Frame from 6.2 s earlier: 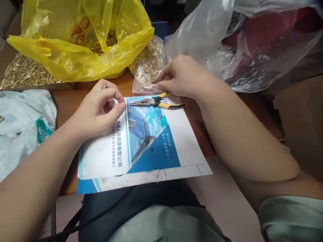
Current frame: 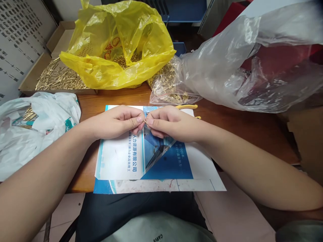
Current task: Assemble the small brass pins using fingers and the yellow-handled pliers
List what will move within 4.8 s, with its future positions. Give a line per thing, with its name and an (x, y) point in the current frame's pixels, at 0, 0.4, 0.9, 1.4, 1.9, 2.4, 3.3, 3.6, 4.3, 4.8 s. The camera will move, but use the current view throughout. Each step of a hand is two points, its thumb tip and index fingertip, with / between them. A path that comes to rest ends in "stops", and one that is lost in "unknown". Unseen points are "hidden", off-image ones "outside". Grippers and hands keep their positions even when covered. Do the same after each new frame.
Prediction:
small brass pin: (145, 120) (144, 122) (143, 125) (144, 120) (149, 114) (145, 107) (147, 110) (145, 111) (148, 111) (147, 114)
left hand: (150, 124)/(138, 134) (147, 124)/(135, 134) (144, 129)/(135, 135) (150, 122)/(137, 128) (148, 128)/(143, 126) (150, 106)/(148, 110) (160, 113)/(149, 119) (156, 114)/(147, 123) (150, 120)/(151, 112) (156, 115)/(148, 119)
right hand: (144, 123)/(156, 135) (142, 124)/(154, 133) (143, 125)/(150, 133) (143, 121)/(152, 129) (151, 120)/(160, 127) (142, 111)/(148, 118) (144, 112)/(145, 108) (145, 114)/(144, 112) (147, 105)/(156, 115) (145, 109)/(158, 126)

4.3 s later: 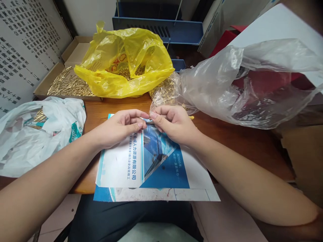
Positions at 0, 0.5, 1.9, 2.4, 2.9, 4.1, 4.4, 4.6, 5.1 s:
yellow-handled needle-nose pliers: (189, 118) (189, 118) (189, 118) (189, 118) (189, 118) (189, 118) (189, 118) (189, 118) (176, 121)
small brass pin: (148, 120) (147, 123) (144, 126) (144, 129) (142, 133) (144, 132) stops
left hand: (149, 128)/(150, 121) (155, 125)/(147, 128) (144, 130)/(144, 125) (144, 130)/(143, 128) (143, 136)/(141, 132) (146, 134)/(142, 131) (146, 133)/(146, 130) (148, 137)/(146, 129) (144, 133)/(146, 135)
right hand: (146, 116)/(154, 124) (145, 119)/(156, 135) (144, 125)/(154, 136) (143, 127)/(150, 137) (143, 132)/(151, 140) (144, 131)/(153, 143) (144, 129)/(154, 141) (143, 131)/(155, 139) (149, 122)/(158, 129)

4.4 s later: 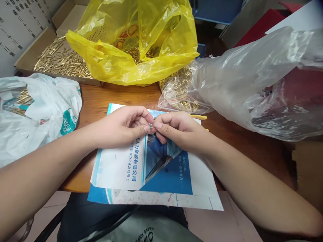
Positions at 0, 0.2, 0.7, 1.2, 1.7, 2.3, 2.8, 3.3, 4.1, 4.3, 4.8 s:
yellow-handled needle-nose pliers: (191, 118) (191, 118) (183, 119) (176, 119) (178, 115) (177, 121) (170, 129) (167, 130) (169, 127) (171, 127) (168, 132)
left hand: (153, 131)/(154, 128) (155, 136)/(154, 126) (150, 130)/(152, 133) (146, 125)/(145, 127) (145, 125)/(147, 129) (148, 126)/(148, 128) (149, 126)/(148, 128) (148, 126)/(148, 127) (148, 125)/(148, 129) (149, 125)/(148, 129) (148, 128)/(148, 130)
right hand: (152, 126)/(161, 141) (150, 128)/(162, 139) (160, 119)/(168, 127) (185, 129)/(185, 121) (182, 127)/(187, 119) (177, 131)/(180, 134) (171, 134)/(180, 137) (169, 136)/(178, 140) stops

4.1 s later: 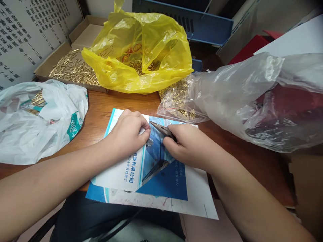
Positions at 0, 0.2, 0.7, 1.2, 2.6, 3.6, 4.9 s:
yellow-handled needle-nose pliers: (168, 133) (168, 133) (166, 137) (167, 138) (156, 113) stops
small brass pin: (150, 130) (150, 131) (149, 131) (150, 131) (153, 130) (161, 132) (161, 137)
left hand: (148, 130)/(148, 134) (148, 130)/(148, 134) (147, 133)/(148, 135) (147, 133)/(148, 135) (148, 128)/(155, 130) (158, 133)/(167, 136) (161, 139)/(164, 139)
right hand: (166, 140)/(175, 145) (167, 140)/(177, 145) (166, 142)/(175, 147) (168, 142)/(178, 147) (155, 131)/(156, 140) (159, 133)/(154, 139) (159, 140)/(154, 145)

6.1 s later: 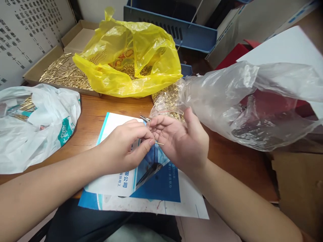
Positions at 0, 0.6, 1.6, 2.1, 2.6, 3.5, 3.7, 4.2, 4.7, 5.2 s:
small brass pin: (159, 143) (161, 143) (160, 144) (160, 146) (160, 145) (147, 142) (146, 143) (145, 145) stops
left hand: (152, 140)/(151, 147) (151, 141)/(150, 149) (152, 141)/(152, 150) (153, 144)/(153, 153) (153, 144)/(152, 153) (147, 140)/(143, 150) (147, 141)/(143, 150) (147, 143)/(141, 151) (147, 144)/(140, 152) (147, 145)/(139, 152)
right hand: (188, 100)/(153, 125) (176, 108)/(145, 123) (176, 109)/(147, 123) (171, 113)/(147, 126) (169, 111)/(146, 126) (148, 147)/(147, 157) (147, 147)/(148, 158) (146, 150)/(151, 160) stops

